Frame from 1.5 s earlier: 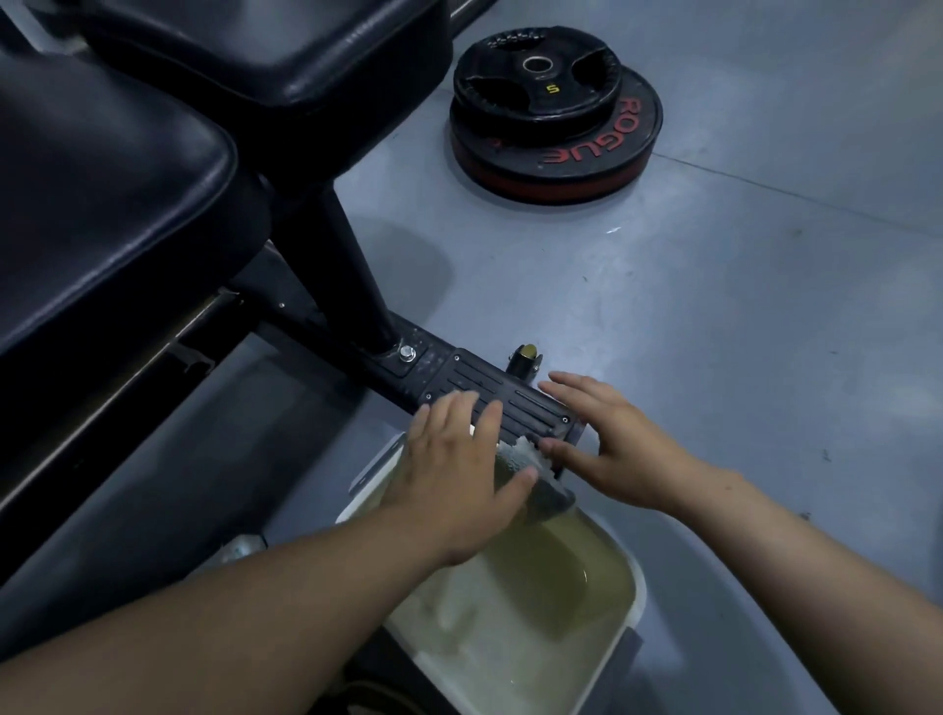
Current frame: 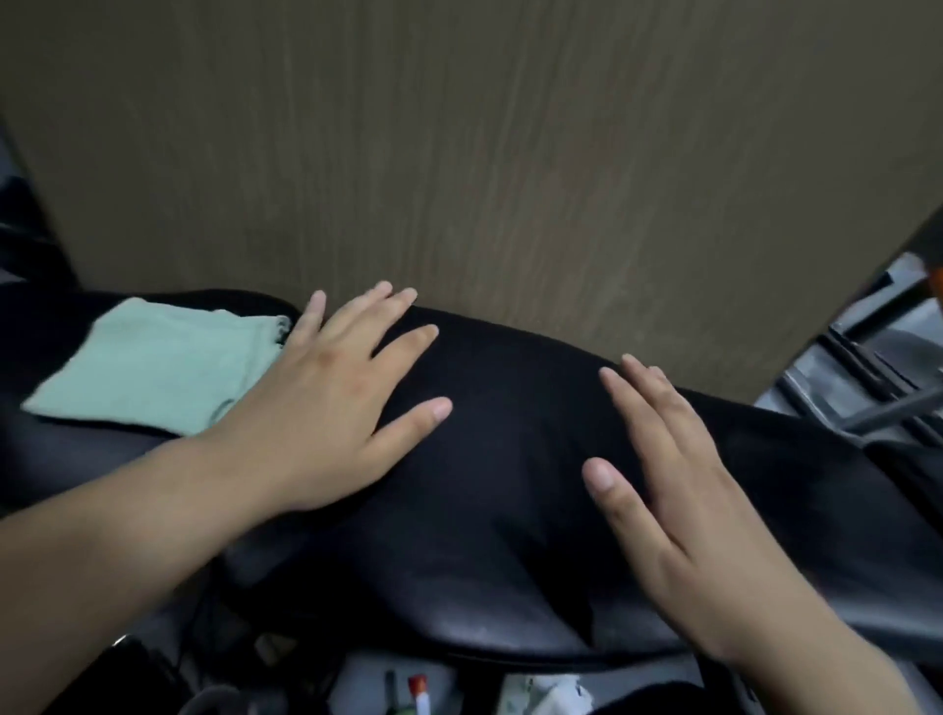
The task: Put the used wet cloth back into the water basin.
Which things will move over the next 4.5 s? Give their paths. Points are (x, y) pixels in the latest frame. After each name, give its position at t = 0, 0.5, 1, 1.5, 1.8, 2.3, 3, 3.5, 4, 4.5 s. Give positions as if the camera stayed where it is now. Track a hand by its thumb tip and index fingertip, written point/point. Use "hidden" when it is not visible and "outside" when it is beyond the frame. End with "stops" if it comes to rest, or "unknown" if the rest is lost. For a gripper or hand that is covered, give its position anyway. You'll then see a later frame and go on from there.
light green cloth: (165, 366) (165, 366) (165, 366) (149, 372) (167, 383) (169, 383) (156, 332) (252, 329) (424, 391) (870, 672)
left hand: (441, 400)/(426, 337) (216, 307)/(235, 278) (118, 324)/(128, 279) (141, 325)/(152, 312) (184, 317)/(180, 313) (136, 335)/(103, 332) (153, 275)/(138, 273) (252, 321)/(256, 272) (385, 436)/(426, 296) outside/(859, 517)
right hand: (600, 464)/(606, 364) (306, 349)/(356, 274) (186, 323)/(225, 251) (185, 346)/(220, 268) (190, 361)/(246, 299) (175, 339)/(198, 293) (259, 291)/(253, 272) (370, 307)/(307, 305) (461, 435)/(497, 270) outside

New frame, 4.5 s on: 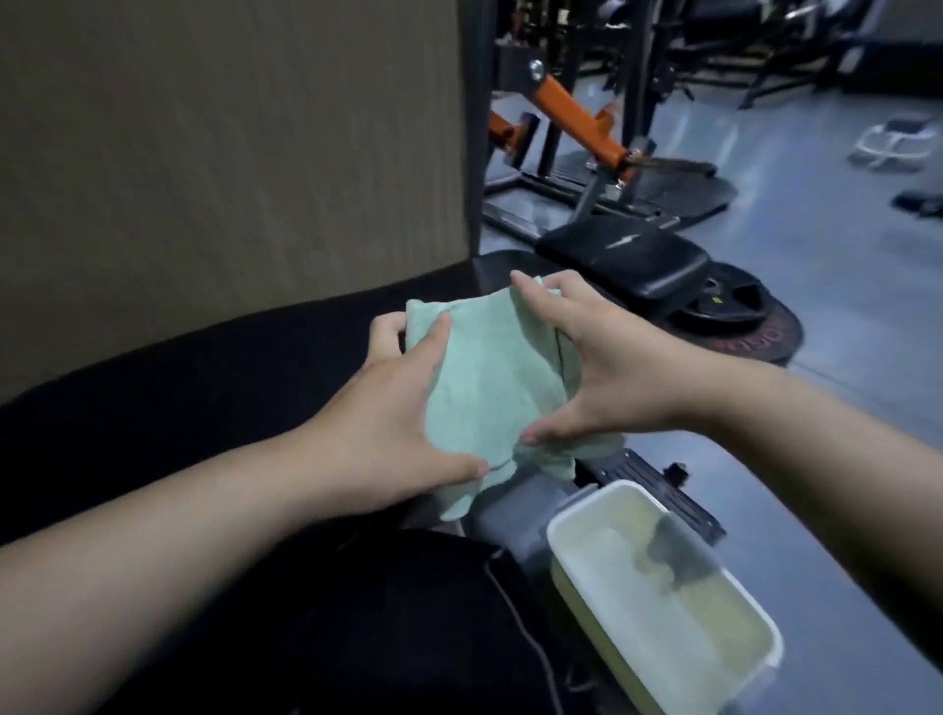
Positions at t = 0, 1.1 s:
light green cloth: (494, 391) (586, 628)
left hand: (493, 466)/(452, 299) (559, 593)/(625, 549)
right hand: (522, 444)/(515, 269) (586, 645)/(657, 593)

